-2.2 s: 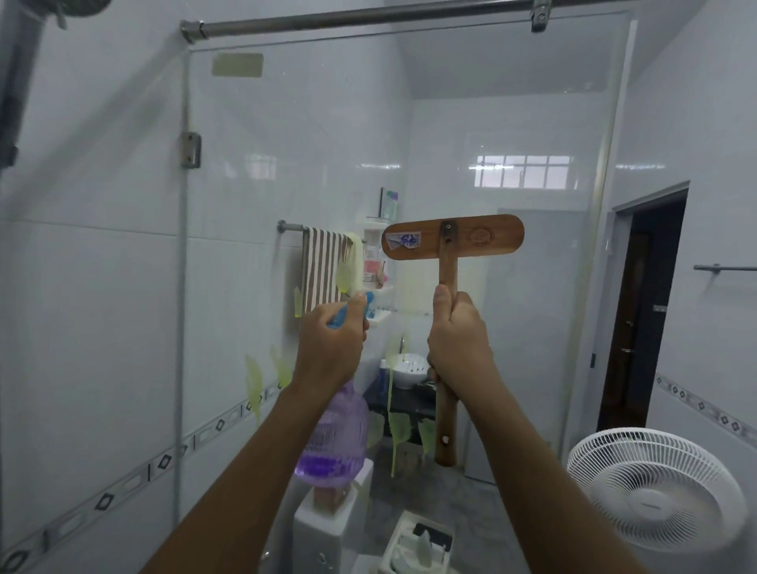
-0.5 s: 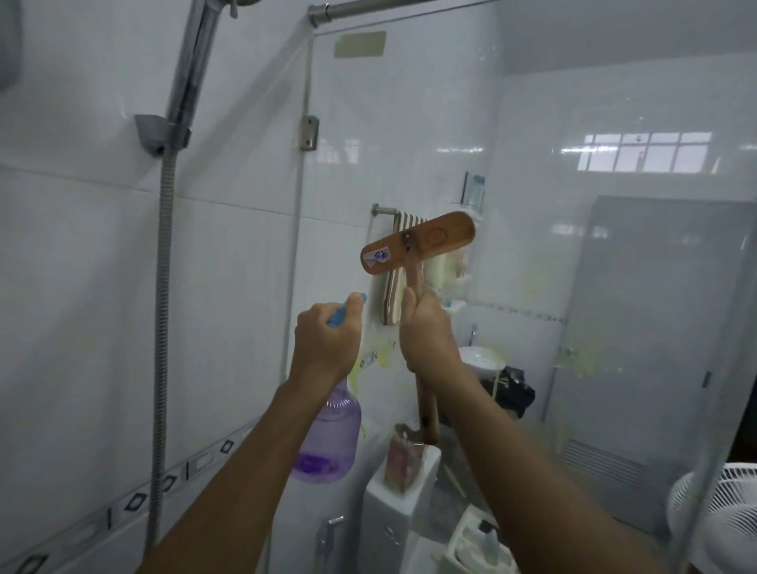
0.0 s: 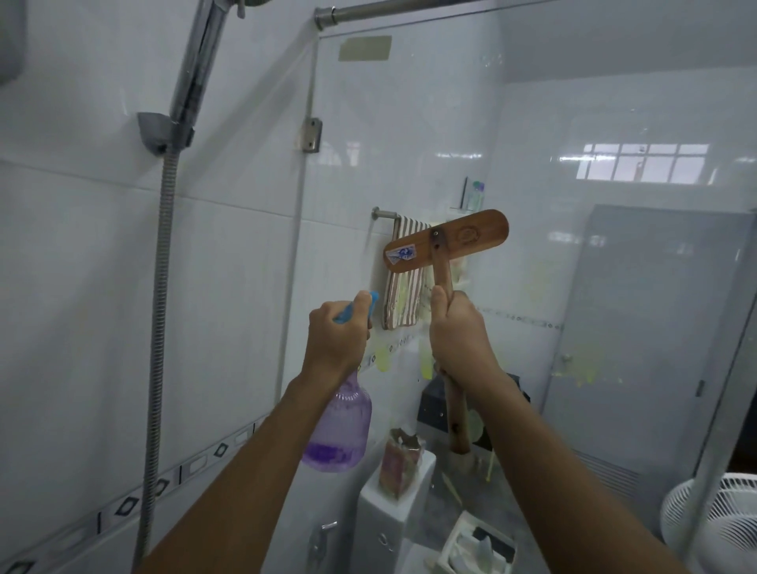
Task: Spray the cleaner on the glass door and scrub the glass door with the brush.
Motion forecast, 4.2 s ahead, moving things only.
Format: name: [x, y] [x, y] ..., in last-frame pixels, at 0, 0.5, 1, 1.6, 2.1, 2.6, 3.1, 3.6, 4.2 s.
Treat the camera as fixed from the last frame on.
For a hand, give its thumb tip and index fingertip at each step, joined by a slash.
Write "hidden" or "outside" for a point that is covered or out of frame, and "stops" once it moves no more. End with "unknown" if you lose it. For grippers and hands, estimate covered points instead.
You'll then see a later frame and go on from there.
purple spray bottle: [342, 420] [332, 425] [305, 440] [302, 473] [323, 501] [365, 493] [349, 492] [342, 497] [310, 529]
wooden scrub brush: [442, 270] [393, 368] [374, 327] [375, 358] [468, 331] [479, 340] [435, 449] [414, 455] [404, 436]
left hand: [366, 288]/[372, 324] [344, 295]/[346, 334] [322, 304]/[324, 340] [325, 333]/[323, 373] [357, 364]/[360, 403] [398, 365]/[402, 397] [374, 355]/[374, 393] [359, 354]/[355, 394] [334, 387]/[337, 426]
right hand: [442, 282]/[431, 299] [387, 389]/[381, 405] [369, 346]/[366, 362] [370, 376]/[367, 391] [462, 347]/[447, 366] [476, 360]/[459, 377] [430, 472]/[417, 485] [411, 479]/[405, 489] [408, 451]/[404, 476]

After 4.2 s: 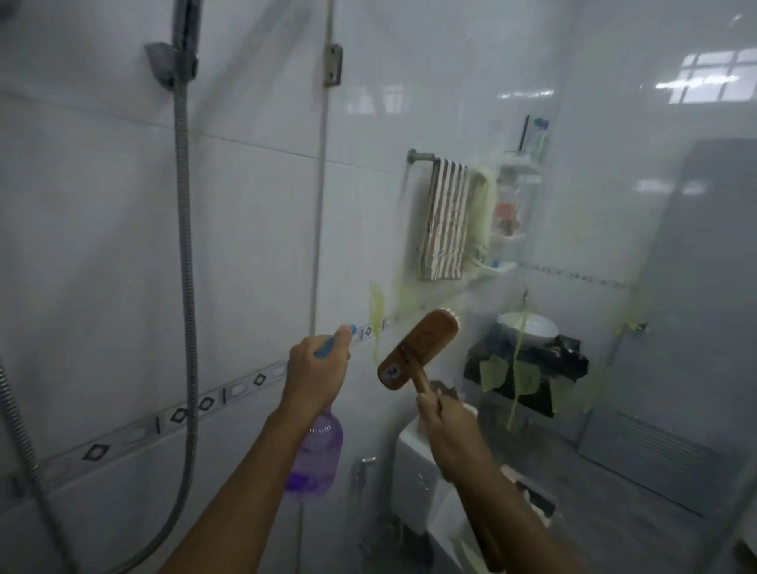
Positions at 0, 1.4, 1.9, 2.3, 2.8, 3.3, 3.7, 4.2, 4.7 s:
purple spray bottle: [319, 447] [303, 424] [306, 429] [312, 433] [319, 435] [329, 427] [331, 415] [311, 423] [291, 393]
wooden scrub brush: [419, 376] [377, 350] [368, 280] [394, 356] [378, 387] [437, 292] [428, 335] [389, 296] [362, 404]
left hand: [347, 323]/[350, 360] [316, 309]/[321, 342] [325, 317]/[332, 344] [331, 320]/[331, 356] [335, 322]/[343, 349] [345, 318]/[352, 349] [351, 310]/[357, 340] [326, 318]/[332, 349] [307, 288]/[316, 316]
right hand: [421, 390]/[417, 414] [375, 367]/[376, 384] [368, 292]/[367, 312] [393, 373]/[386, 390] [373, 405]/[370, 420] [435, 310]/[430, 332] [429, 361]/[420, 377] [390, 319]/[382, 338] [359, 417]/[351, 442]

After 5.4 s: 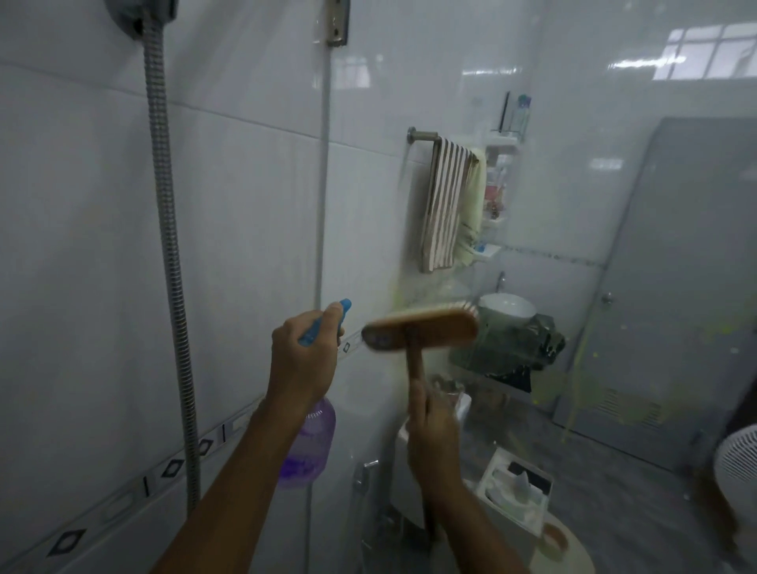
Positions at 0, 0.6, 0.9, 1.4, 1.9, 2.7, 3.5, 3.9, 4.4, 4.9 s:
purple spray bottle: [313, 438] [503, 491] [508, 497] [498, 504] [526, 526] [537, 506] [520, 511] [512, 505] [489, 520] [463, 573]
wooden scrub brush: [415, 362] [733, 323] [754, 288] [590, 462] [610, 459] [754, 305] [725, 304] [602, 428] [607, 386] [645, 357]
left hand: [335, 299]/[341, 334] [555, 355]/[541, 392] [574, 362]/[544, 399] [539, 353]/[532, 390] [567, 365]/[554, 402] [590, 347]/[565, 394] [576, 356]/[552, 400] [538, 353]/[526, 390] [514, 363]/[504, 398] [503, 426]/[496, 471]
right hand: [418, 384]/[402, 410] [747, 341]/[697, 373] outside/[708, 337] [592, 483]/[558, 489] [610, 479]/[573, 481] [756, 320]/[711, 358] [726, 321]/[683, 354] [601, 454]/[569, 461] [602, 411]/[572, 423] [637, 377]/[600, 399]

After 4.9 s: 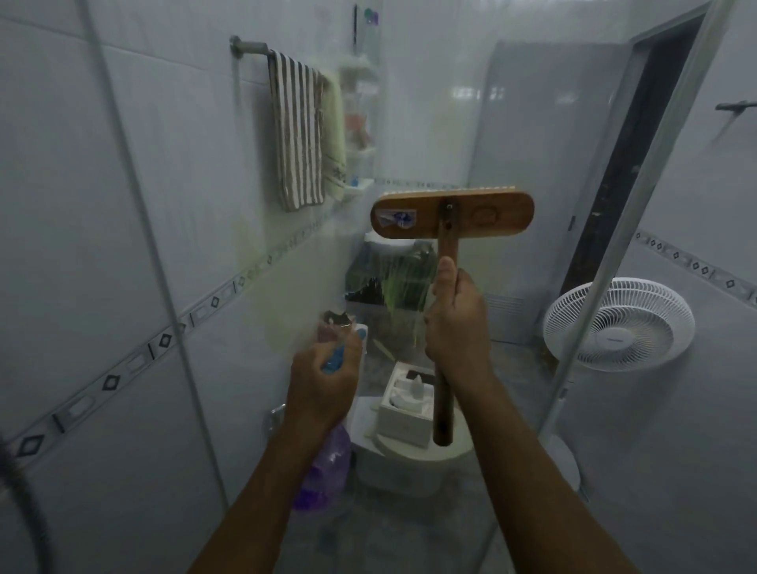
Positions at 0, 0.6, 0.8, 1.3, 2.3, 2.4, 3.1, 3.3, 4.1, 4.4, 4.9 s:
purple spray bottle: [329, 462] [324, 475] [321, 459] [302, 462] [357, 445] [383, 434] [432, 407] [437, 393] [421, 364] [408, 316] [319, 272]
wooden scrub brush: [448, 245] [411, 305] [379, 403] [362, 374] [494, 247] [551, 191] [585, 154] [516, 292] [511, 315] [621, 76] [495, 7]
left hand: [352, 333]/[351, 372] [342, 345]/[341, 384] [325, 337]/[332, 369] [297, 328]/[309, 358] [380, 315]/[379, 350] [410, 305]/[404, 345] [483, 273]/[463, 318] [467, 248]/[459, 295] [448, 212]/[442, 256] [433, 153]/[428, 208] [314, 98]/[322, 162]
right hand: [442, 262]/[422, 289] [411, 325]/[395, 342] [376, 421]/[364, 431] [360, 393]/[346, 404] [489, 259]/[459, 285] [547, 203]/[518, 242] [585, 171]/[559, 218] [516, 310]/[494, 334] [510, 331]/[485, 350] [622, 89]/[582, 147] [496, 16]/[465, 77]

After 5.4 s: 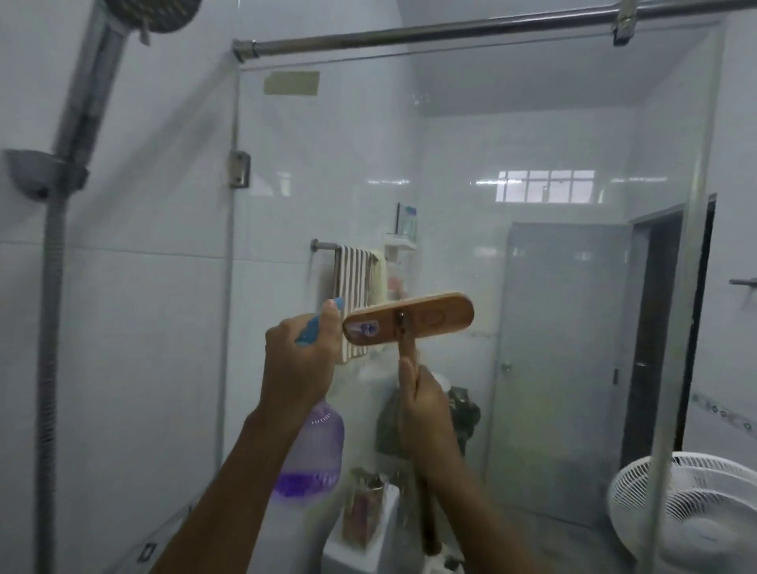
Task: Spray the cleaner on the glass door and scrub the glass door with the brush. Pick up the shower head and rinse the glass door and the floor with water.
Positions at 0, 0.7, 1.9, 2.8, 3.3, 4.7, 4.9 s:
purple spray bottle: [313, 446] [275, 483] outside hidden hidden hidden hidden
wooden scrub brush: [407, 346] [384, 269] outside outside outside hidden hidden
left hand: [330, 301]/[337, 339] [291, 330]/[292, 374] [271, 519]/[260, 553] unknown
right hand: [403, 360]/[388, 377] [382, 273]/[365, 299] outside outside outside outside [115, 462]/[113, 458]

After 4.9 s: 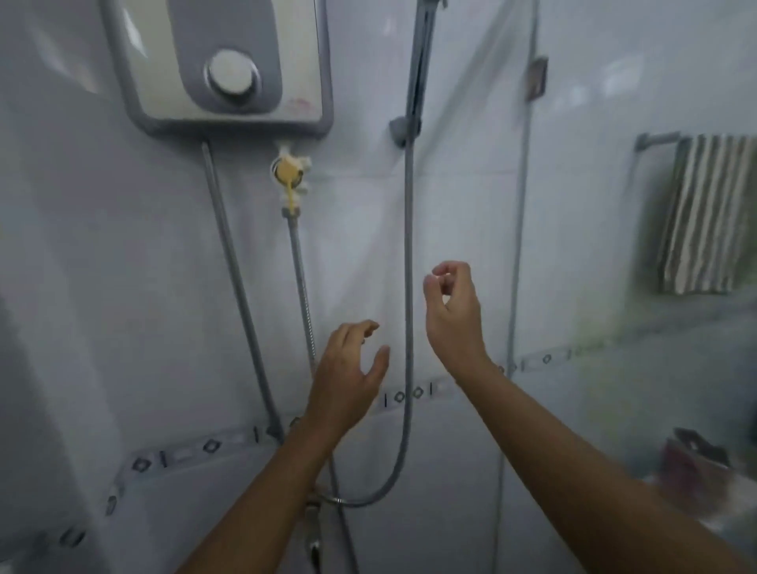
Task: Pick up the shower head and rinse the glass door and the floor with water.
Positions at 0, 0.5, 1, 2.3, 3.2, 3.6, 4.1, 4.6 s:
chrome handheld shower head: [422, 47] outside outside [390, 444] [400, 439] [458, 427] [747, 315] hidden
flexible metal shower hose: [408, 402] [403, 274] [394, 266] outside outside outside [560, 469] [745, 455]
chrome faucet lever: [313, 547] hidden hidden [321, 532] [318, 526] [316, 531] [316, 531] hidden
left hand: [383, 347]/[375, 325] [433, 211]/[409, 222] [422, 176]/[414, 190] [333, 528]/[326, 566] [335, 521]/[352, 561] [379, 493]/[389, 537] [574, 402]/[545, 468] outside
right hand: [431, 276]/[431, 275] [420, 40]/[436, 33] outside/[435, 15] [395, 474]/[386, 497] [409, 454]/[401, 495] [466, 445]/[450, 473] [721, 344]/[676, 366] outside

